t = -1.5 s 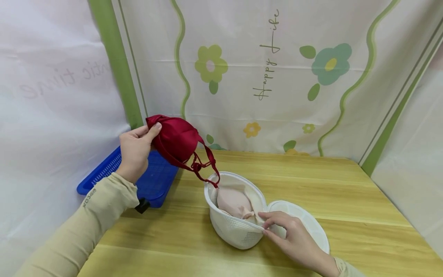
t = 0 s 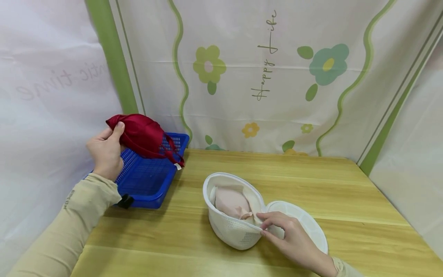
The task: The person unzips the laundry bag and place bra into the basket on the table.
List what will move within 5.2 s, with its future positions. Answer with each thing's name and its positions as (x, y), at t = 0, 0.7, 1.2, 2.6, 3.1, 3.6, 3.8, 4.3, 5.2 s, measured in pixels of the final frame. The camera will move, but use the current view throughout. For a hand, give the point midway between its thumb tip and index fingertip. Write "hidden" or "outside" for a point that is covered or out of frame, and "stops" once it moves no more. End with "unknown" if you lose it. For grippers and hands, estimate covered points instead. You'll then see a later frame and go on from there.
red bra: (141, 135) (142, 146) (153, 161) (154, 182) (150, 184) stops
left hand: (120, 120) (127, 132) (145, 144) (162, 175) (163, 161) (179, 158) (189, 160) (207, 170) (230, 205)

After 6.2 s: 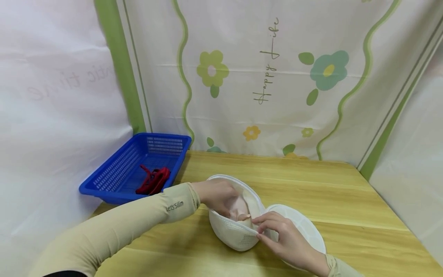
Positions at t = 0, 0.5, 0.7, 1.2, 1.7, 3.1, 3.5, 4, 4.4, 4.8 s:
pale pink bra: (239, 208) (239, 210) (240, 210) (243, 212) (244, 213) (240, 206) (239, 204) (237, 200) (236, 197) (236, 194)
left hand: (232, 213) (237, 212) (237, 213) (235, 218) (235, 218) (234, 209) (235, 207) (230, 202) (219, 196) (221, 193)
right hand: (258, 239) (258, 238) (258, 238) (258, 237) (258, 236) (264, 228) stops

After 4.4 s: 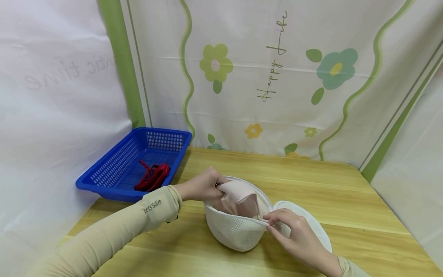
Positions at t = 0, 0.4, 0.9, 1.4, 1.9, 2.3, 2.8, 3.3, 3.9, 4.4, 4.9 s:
pale pink bra: (239, 198) (240, 194) (242, 188) (241, 181) (239, 176) (236, 168) (224, 156) (216, 154) (206, 151) (198, 149) (190, 145)
left hand: (221, 195) (223, 192) (223, 184) (218, 175) (218, 167) (211, 160) (197, 151) (193, 150) (184, 147) (177, 145) (168, 141)

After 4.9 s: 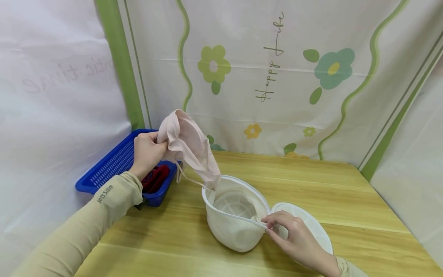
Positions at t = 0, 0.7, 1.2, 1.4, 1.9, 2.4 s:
pale pink bra: (188, 145) (168, 137) (157, 144) (157, 150) (157, 157) (166, 159)
left hand: (167, 142) (148, 140) (133, 149) (138, 153) (149, 161) (164, 157)

